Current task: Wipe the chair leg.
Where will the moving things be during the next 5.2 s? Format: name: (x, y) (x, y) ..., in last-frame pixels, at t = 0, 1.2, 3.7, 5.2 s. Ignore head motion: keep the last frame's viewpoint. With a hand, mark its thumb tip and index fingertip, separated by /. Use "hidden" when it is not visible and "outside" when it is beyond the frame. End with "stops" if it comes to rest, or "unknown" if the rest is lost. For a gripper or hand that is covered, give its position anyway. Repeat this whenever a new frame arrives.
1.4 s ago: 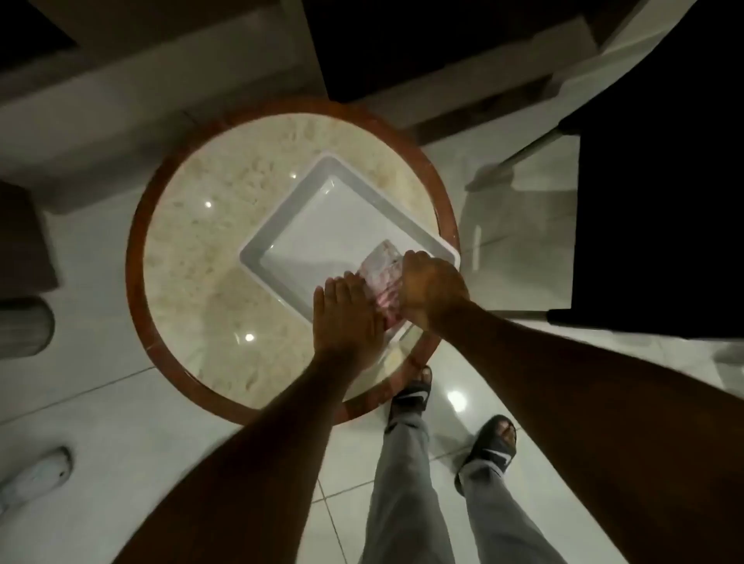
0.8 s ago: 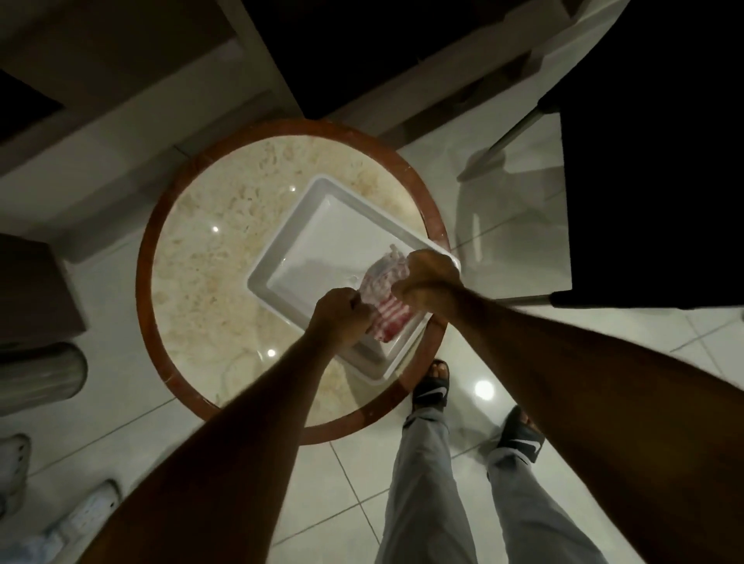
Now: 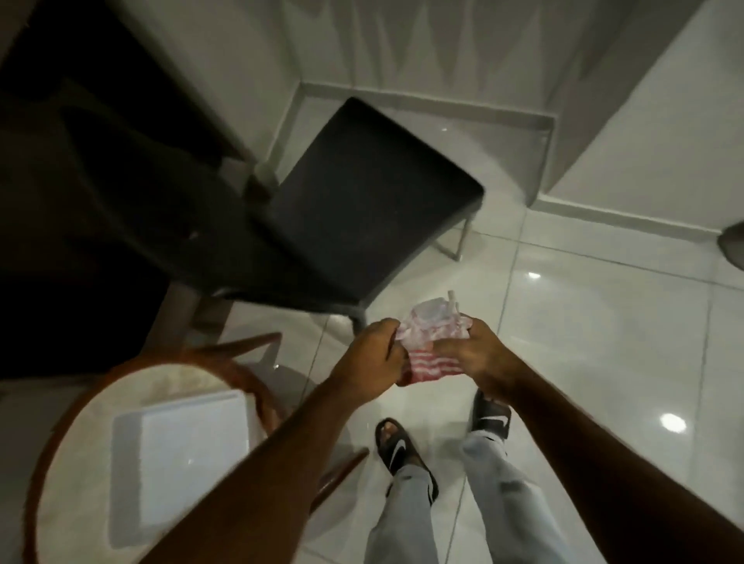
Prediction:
red and white checkered rag: (431, 341) (495, 241) hidden (454, 251)
left hand: (404, 340)/(406, 332) (464, 219)/(472, 216) (475, 219)/(466, 205) unknown
right hand: (424, 343)/(418, 325) (490, 232)/(493, 231) unknown

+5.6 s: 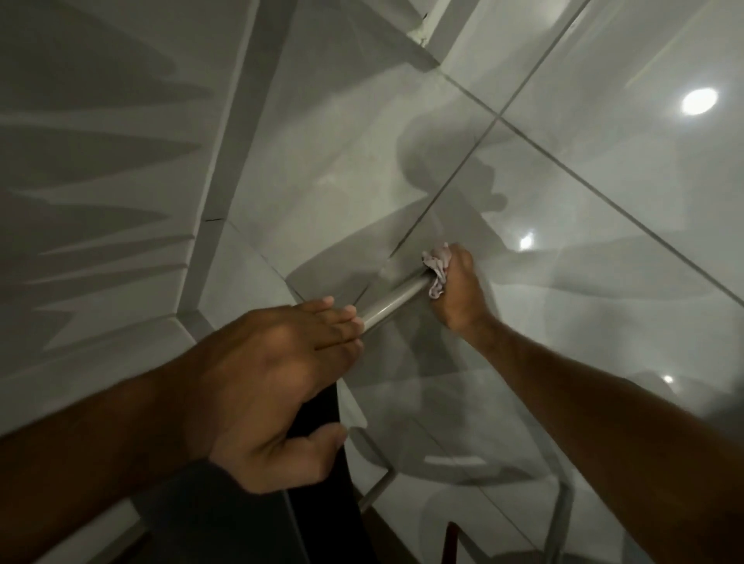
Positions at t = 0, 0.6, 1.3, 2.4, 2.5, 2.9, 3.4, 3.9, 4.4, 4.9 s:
red and white checkered rag: (437, 270) (453, 254) (366, 349) outside outside outside outside outside (534, 548) (545, 506)
left hand: (328, 432)/(351, 349) (337, 392)/(372, 329) (332, 405)/(318, 265) outside outside outside outside outside outside outside
right hand: (428, 284)/(437, 254) (443, 269)/(448, 248) (337, 400)/(329, 361) outside outside outside outside outside outside/(527, 536) (541, 534)/(538, 504)

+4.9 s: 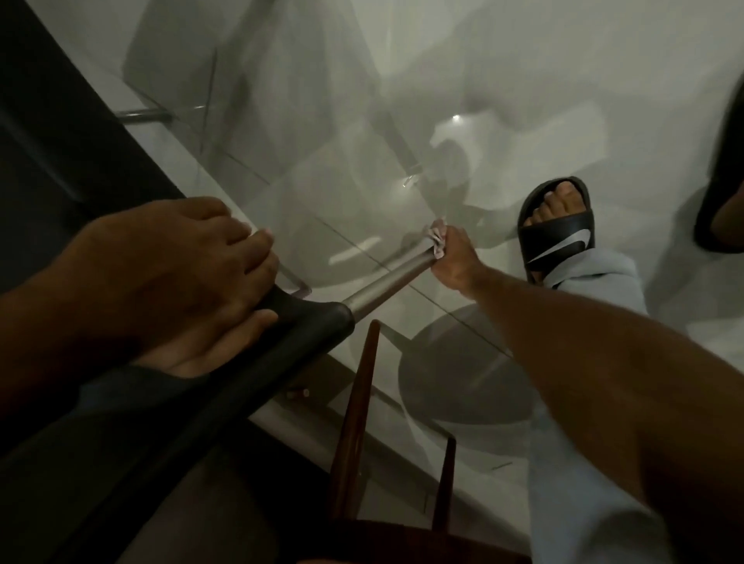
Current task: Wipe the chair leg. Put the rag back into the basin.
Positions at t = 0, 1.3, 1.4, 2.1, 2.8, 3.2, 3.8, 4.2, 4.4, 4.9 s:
red and white checkered rag: (437, 238) (395, 269) (410, 256) (407, 265) (376, 287) hidden hidden hidden outside outside
left hand: (272, 307)/(251, 255) (270, 324)/(265, 276) (274, 310)/(263, 255) (276, 312)/(265, 257) (262, 321)/(245, 274) (86, 422)/(170, 463) unknown
right hand: (434, 262)/(432, 241) (395, 301)/(385, 261) (410, 284)/(402, 255) (402, 291)/(399, 250) (371, 323)/(367, 281) unknown

